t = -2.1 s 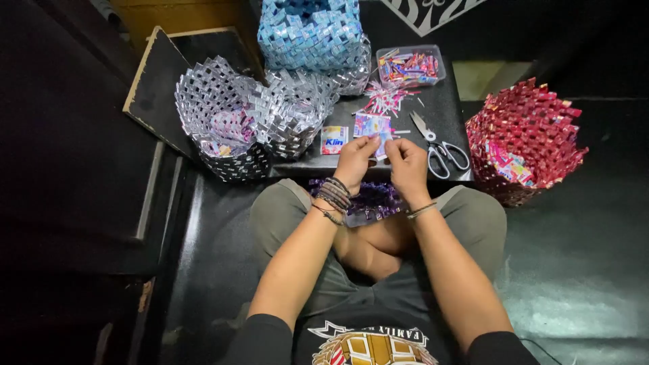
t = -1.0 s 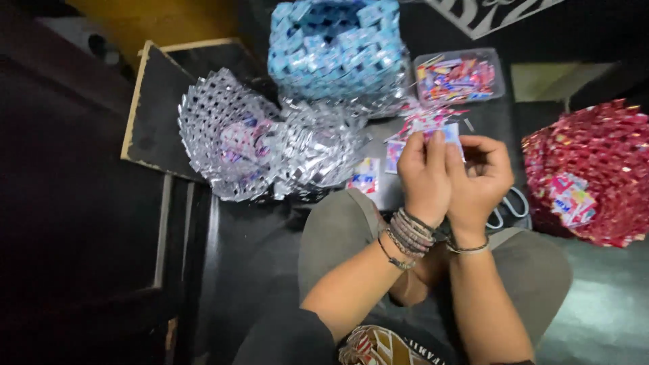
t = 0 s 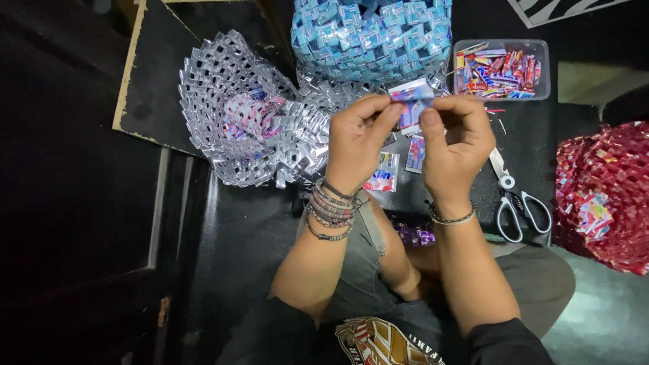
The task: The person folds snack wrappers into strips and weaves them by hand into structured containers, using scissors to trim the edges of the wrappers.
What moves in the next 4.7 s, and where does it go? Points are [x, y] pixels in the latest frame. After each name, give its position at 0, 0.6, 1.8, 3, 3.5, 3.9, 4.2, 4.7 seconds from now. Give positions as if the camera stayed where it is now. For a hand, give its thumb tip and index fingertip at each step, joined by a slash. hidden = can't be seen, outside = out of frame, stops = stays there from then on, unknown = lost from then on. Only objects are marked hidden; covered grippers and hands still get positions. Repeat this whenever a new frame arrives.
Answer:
Klin wrapper with silver lining: [412, 103] [408, 113] [428, 121] [402, 113] [410, 134] [416, 143] [417, 146] [418, 149]
black and white scissors: [511, 194] [511, 194] [511, 194] [501, 192] [507, 189] [510, 196] [496, 189] [492, 188]
left hand: [398, 106]/[403, 107] [381, 105]/[378, 94] [411, 125]/[426, 145] [402, 122]/[417, 119] [417, 132]/[421, 149] [429, 145]/[422, 165] [433, 149]/[422, 169] [437, 153]/[417, 176]
right hand: [428, 104]/[435, 102] [423, 110]/[412, 122] [433, 126]/[430, 141] [502, 225]/[519, 204] [515, 220]/[523, 184] [497, 221]/[494, 179] [488, 218]/[484, 171] [484, 216]/[478, 173]

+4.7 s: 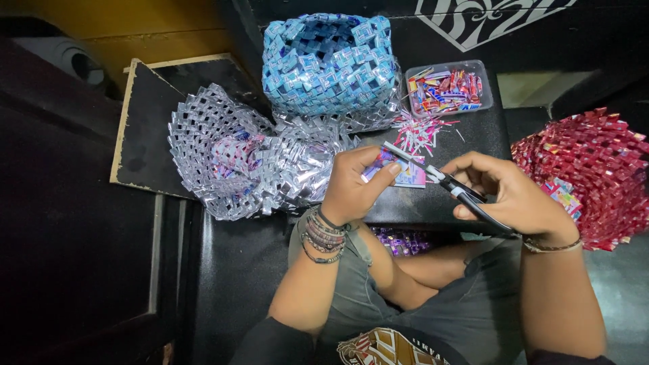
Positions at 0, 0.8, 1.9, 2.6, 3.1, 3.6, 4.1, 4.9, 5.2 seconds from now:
Klin wrapper with silver lining: [381, 161] [383, 164] [379, 163] [379, 135] [393, 143] [418, 156] [413, 160] [376, 151] [371, 147]
black and white scissors: [453, 188] [454, 188] [459, 181] [450, 181] [488, 189] [488, 189] [488, 189] [447, 180] [451, 178]
left hand: [397, 163]/[385, 185] [400, 166]/[375, 185] [396, 164]/[391, 180] [377, 141]/[393, 125] [383, 145]/[407, 142] [415, 157]/[421, 174] [412, 179]/[427, 154] [379, 150]/[382, 155] [372, 147]/[376, 149]
right hand: [450, 213]/[440, 176] [448, 212]/[440, 181] [452, 200]/[447, 172] [458, 202]/[462, 175] [421, 149]/[411, 132] [442, 155]/[432, 152] [427, 163]/[422, 175] [465, 204]/[468, 182] [462, 206]/[465, 174]

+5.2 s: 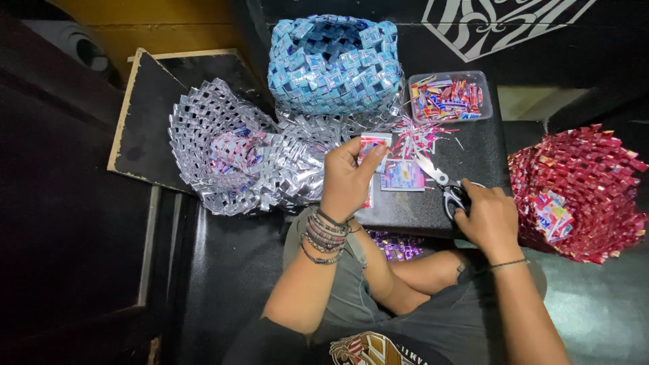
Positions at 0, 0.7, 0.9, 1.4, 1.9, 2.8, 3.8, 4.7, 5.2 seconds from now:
Klin wrapper with silver lining: [375, 149] [379, 157] [380, 160] [380, 164] [382, 166] [390, 169] [397, 154] [388, 140] [392, 168]
black and white scissors: [449, 186] [454, 195] [450, 193] [444, 188] [448, 189] [448, 190] [481, 195] stops
left hand: [376, 149]/[380, 151] [385, 156]/[360, 175] [388, 159]/[360, 176] [391, 162]/[363, 179] [395, 163]/[374, 180] [402, 168]/[377, 185] [406, 160]/[410, 153] [370, 150]/[384, 143] [380, 156]/[376, 144]
right hand: [459, 213]/[464, 182] [451, 221]/[447, 179] [448, 223]/[442, 180] [442, 218]/[435, 177] [444, 217]/[437, 180] [442, 214]/[436, 180] [416, 181]/[421, 154] [408, 147]/[396, 155] [383, 193]/[401, 177]

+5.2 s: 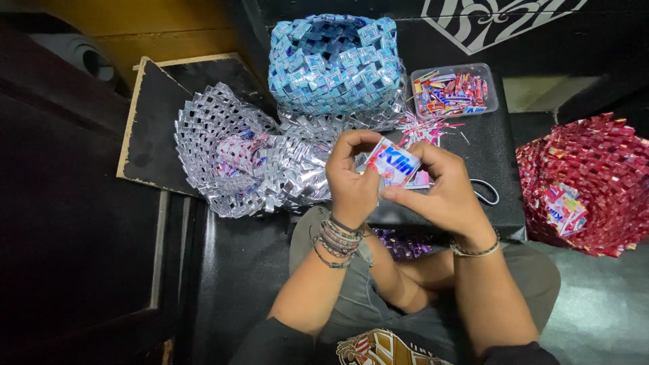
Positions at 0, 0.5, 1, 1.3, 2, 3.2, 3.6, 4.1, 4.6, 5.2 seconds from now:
Klin wrapper with silver lining: [392, 164] [407, 151] [403, 158] [406, 166] [403, 189] [416, 142] [388, 141] [387, 157] [391, 145] [390, 150]
left hand: [380, 152]/[375, 141] [400, 163]/[402, 165] [395, 152]/[397, 143] [393, 160]/[399, 158] [397, 170]/[390, 187] [409, 154]/[398, 153] [387, 143]/[379, 156] [388, 144]/[384, 159] [389, 145]/[389, 154] [402, 155]/[403, 138]
right hand: [384, 190]/[402, 173] [415, 146]/[420, 134] [415, 162]/[411, 168] [421, 166]/[420, 158] [413, 184]/[400, 150] [437, 141]/[464, 100] [396, 152]/[412, 117] [412, 158]/[424, 111] [419, 147]/[425, 116] [407, 164]/[418, 127]

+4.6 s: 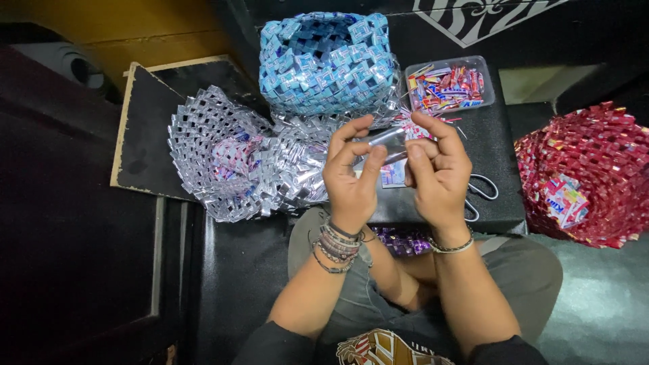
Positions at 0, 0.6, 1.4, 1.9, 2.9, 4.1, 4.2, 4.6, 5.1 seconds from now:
Klin wrapper with silver lining: [385, 146] [385, 151] [404, 152] [405, 164] [408, 168] [404, 164] [405, 163] [412, 169] [414, 173]
left hand: [383, 146]/[383, 155] [397, 156]/[397, 138] [398, 149]/[397, 155] [399, 156]/[392, 156] [404, 161]/[397, 160] [409, 163]/[409, 153] [408, 160]/[408, 152] [415, 164]/[410, 148] [401, 164]/[403, 156]
right hand: [414, 147]/[420, 115] [402, 164]/[412, 126] [400, 165]/[411, 137] [412, 159]/[415, 150] [413, 162]/[411, 149] [420, 171]/[414, 168] [423, 166]/[417, 163] [428, 161]/[425, 155] [429, 169]/[426, 159]

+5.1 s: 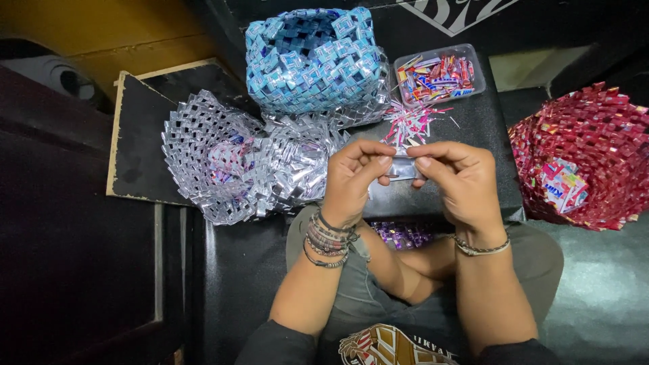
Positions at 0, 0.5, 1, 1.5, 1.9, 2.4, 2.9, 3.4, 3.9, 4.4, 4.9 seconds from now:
Klin wrapper with silver lining: [403, 165] [400, 164] [401, 160] [392, 155] [397, 155] [400, 154] [405, 153] [412, 156] [409, 159] stops
left hand: [389, 157]/[391, 148] [400, 157]/[399, 148] [396, 154]/[397, 149] [382, 146]/[388, 141] [386, 147]/[386, 144] [389, 150]/[388, 147] [393, 152]/[392, 146] [398, 152]/[401, 155] stops
right hand: [417, 160]/[414, 151] [417, 162]/[406, 161] [405, 150]/[400, 148] [401, 146]/[401, 145] [412, 137]/[408, 150] [397, 146]/[401, 153] [428, 135]/[415, 161] [440, 135]/[420, 168] [416, 141]/[418, 162] [434, 137]/[420, 166] [421, 140]/[416, 164]

